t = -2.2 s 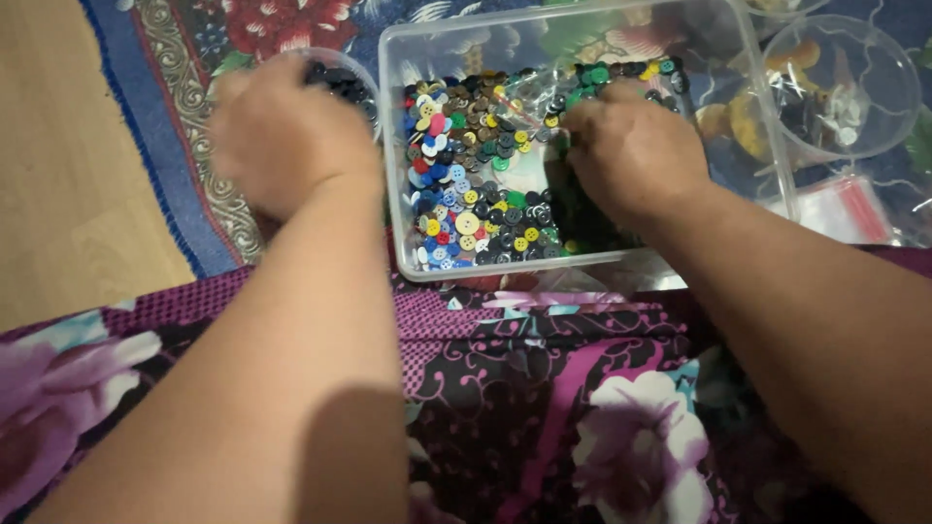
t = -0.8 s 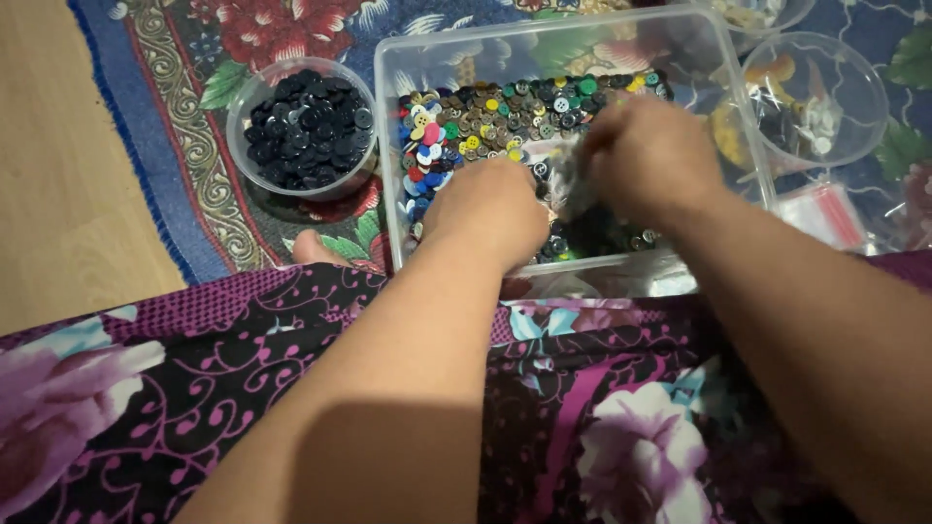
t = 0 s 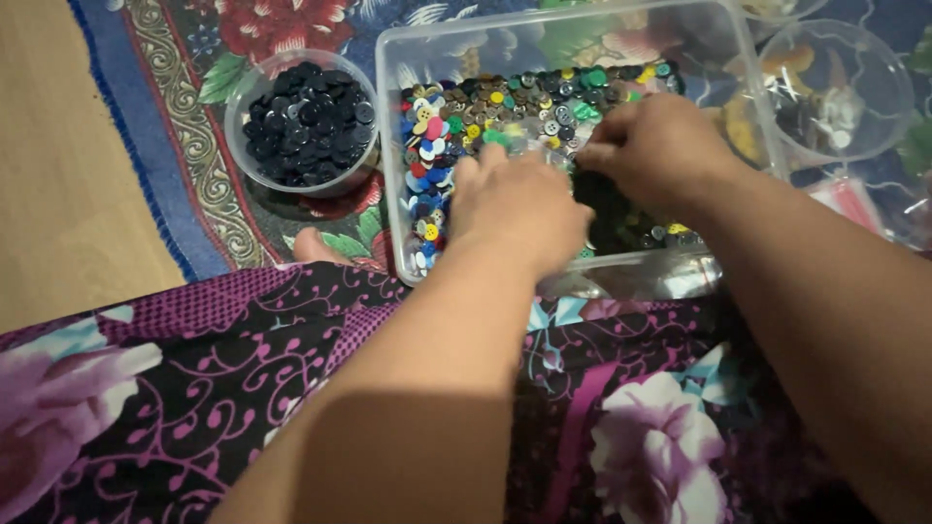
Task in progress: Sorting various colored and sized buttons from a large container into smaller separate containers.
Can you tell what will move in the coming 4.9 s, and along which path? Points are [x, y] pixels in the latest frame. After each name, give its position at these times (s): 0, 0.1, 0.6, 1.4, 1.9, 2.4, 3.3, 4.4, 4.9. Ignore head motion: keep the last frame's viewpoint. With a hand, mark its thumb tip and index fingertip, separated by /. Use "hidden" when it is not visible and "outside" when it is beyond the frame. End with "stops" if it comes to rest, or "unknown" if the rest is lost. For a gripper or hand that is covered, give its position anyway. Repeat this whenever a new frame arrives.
left hand: [579, 209]/[544, 197] [556, 188]/[542, 187] [448, 106]/[464, 137] [515, 229]/[495, 231] [499, 203]/[495, 202] [533, 166]/[530, 180] [359, 62]/[375, 63] [337, 76]/[350, 74] [312, 86]/[311, 72]
right hand: [592, 153]/[601, 154] [589, 147]/[593, 157] [609, 181]/[633, 160] [560, 236]/[530, 242] [573, 162]/[557, 132] [564, 147]/[557, 159] [578, 159]/[575, 151] [558, 161]/[543, 142] [561, 152]/[568, 159]

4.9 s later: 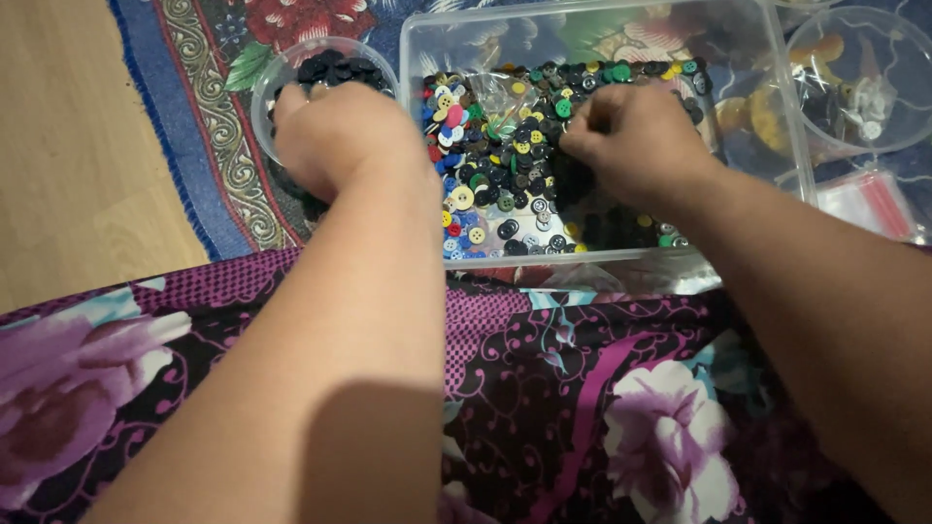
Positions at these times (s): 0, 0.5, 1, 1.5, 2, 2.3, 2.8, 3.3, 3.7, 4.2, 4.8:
left hand: [328, 75]/[327, 62] [484, 86]/[487, 121] [461, 94]/[469, 124] [508, 142]/[521, 154] [440, 94]/[459, 112] [381, 53]/[415, 93] [505, 150]/[504, 164] [355, 58]/[386, 85] [494, 159]/[488, 174] [366, 43]/[386, 73] [491, 97]/[494, 119]
right hand: [570, 142]/[578, 149] [563, 121]/[552, 113] [547, 145]/[531, 126] [549, 121]/[547, 133] [567, 136]/[560, 140] [539, 154]/[529, 145] [541, 123]/[541, 136] [546, 185]/[539, 168] [537, 168]/[535, 170] [625, 104]/[613, 78] [633, 119]/[607, 110]

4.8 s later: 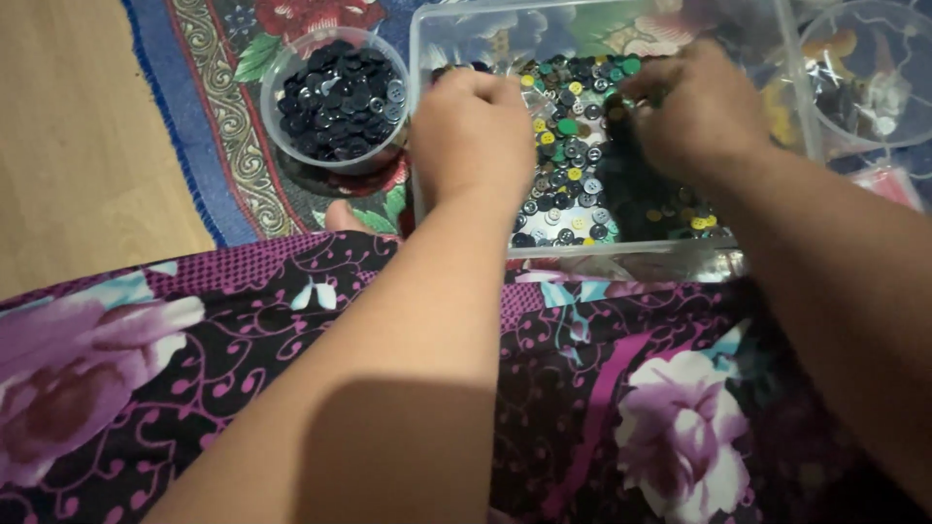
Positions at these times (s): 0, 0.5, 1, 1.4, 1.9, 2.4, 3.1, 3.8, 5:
left hand: [503, 87]/[506, 111] [520, 129]/[526, 147] [530, 155]/[532, 171] [530, 148]/[536, 163] [410, 72]/[432, 96] [494, 169]/[494, 170] [572, 130]/[575, 151] [435, 87]/[418, 99] [548, 186]/[552, 197]
right hand: [649, 112]/[622, 102] [676, 99]/[632, 98] [608, 124]/[604, 124] [563, 138]/[558, 148] [574, 182]/[557, 173] [543, 192]/[531, 185] [592, 120]/[584, 130] [686, 150]/[669, 123] [598, 172]/[599, 171]

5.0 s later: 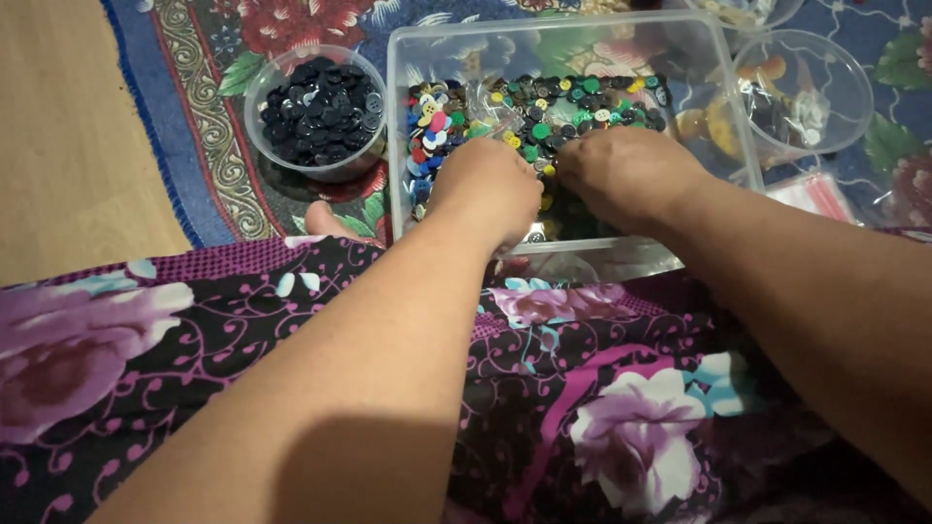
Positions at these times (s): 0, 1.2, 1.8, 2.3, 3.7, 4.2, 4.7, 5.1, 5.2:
left hand: [521, 186]/[526, 197] [428, 70]/[438, 82] [497, 138]/[494, 159] [463, 100]/[465, 120] [492, 185]/[491, 188] [491, 116]/[498, 135] [469, 115]/[470, 141] [509, 152]/[517, 168] [523, 151]/[521, 170]
right hand: [569, 175]/[570, 175] [590, 141]/[591, 139] [564, 172]/[556, 170] [592, 140]/[583, 132] [574, 157]/[578, 152] [574, 140]/[554, 132] [568, 164]/[561, 164] [567, 146]/[562, 155] [561, 146]/[559, 162]

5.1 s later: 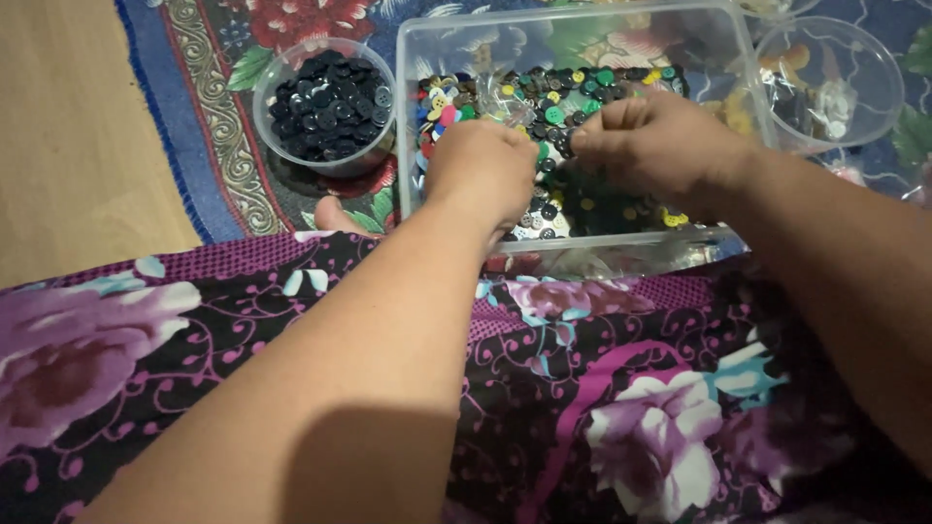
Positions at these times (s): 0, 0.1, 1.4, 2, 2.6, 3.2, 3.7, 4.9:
left hand: [521, 151]/[530, 167] [536, 150]/[533, 170] [539, 158]/[534, 177] [527, 150]/[518, 173] [498, 109]/[502, 130] [511, 143]/[535, 154] [521, 168]/[514, 189] [417, 65]/[432, 84]
right hand: [581, 145]/[576, 154] [575, 145]/[573, 161] [566, 150]/[568, 166] [554, 157]/[563, 175] [614, 126]/[594, 117] [586, 156]/[580, 151] [578, 160]/[573, 156] [568, 153]/[536, 139]

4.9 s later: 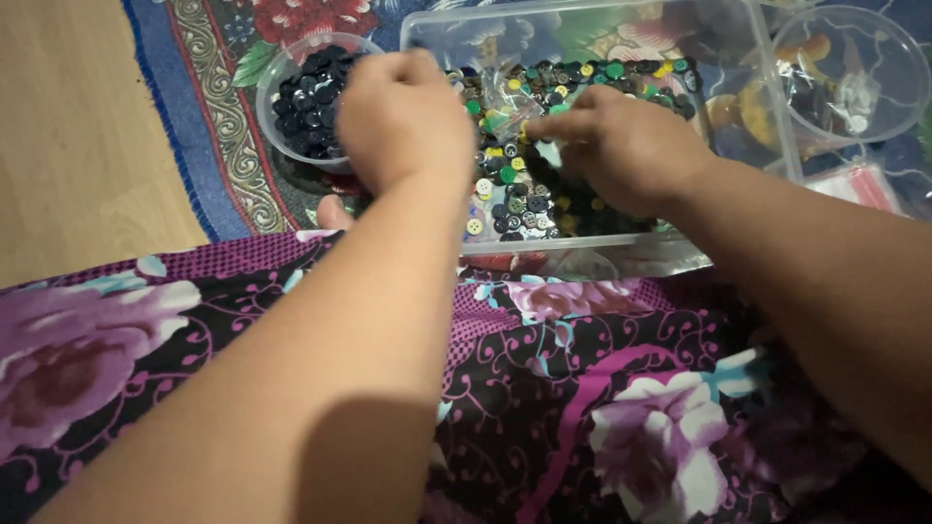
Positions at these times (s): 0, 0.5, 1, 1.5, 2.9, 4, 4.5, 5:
left hand: [414, 62]/[429, 81] [515, 158]/[501, 172] [450, 70]/[456, 96] [486, 156]/[483, 175] [464, 95]/[473, 116] [494, 166]/[487, 181] [416, 69]/[433, 94] [482, 102]/[491, 120]
right hand: [568, 151]/[536, 137] [565, 157]/[578, 157] [572, 149]/[539, 118] [561, 171]/[563, 167] [573, 157]/[571, 159] [558, 161]/[562, 166] [645, 135]/[645, 107] [618, 132]/[595, 113]

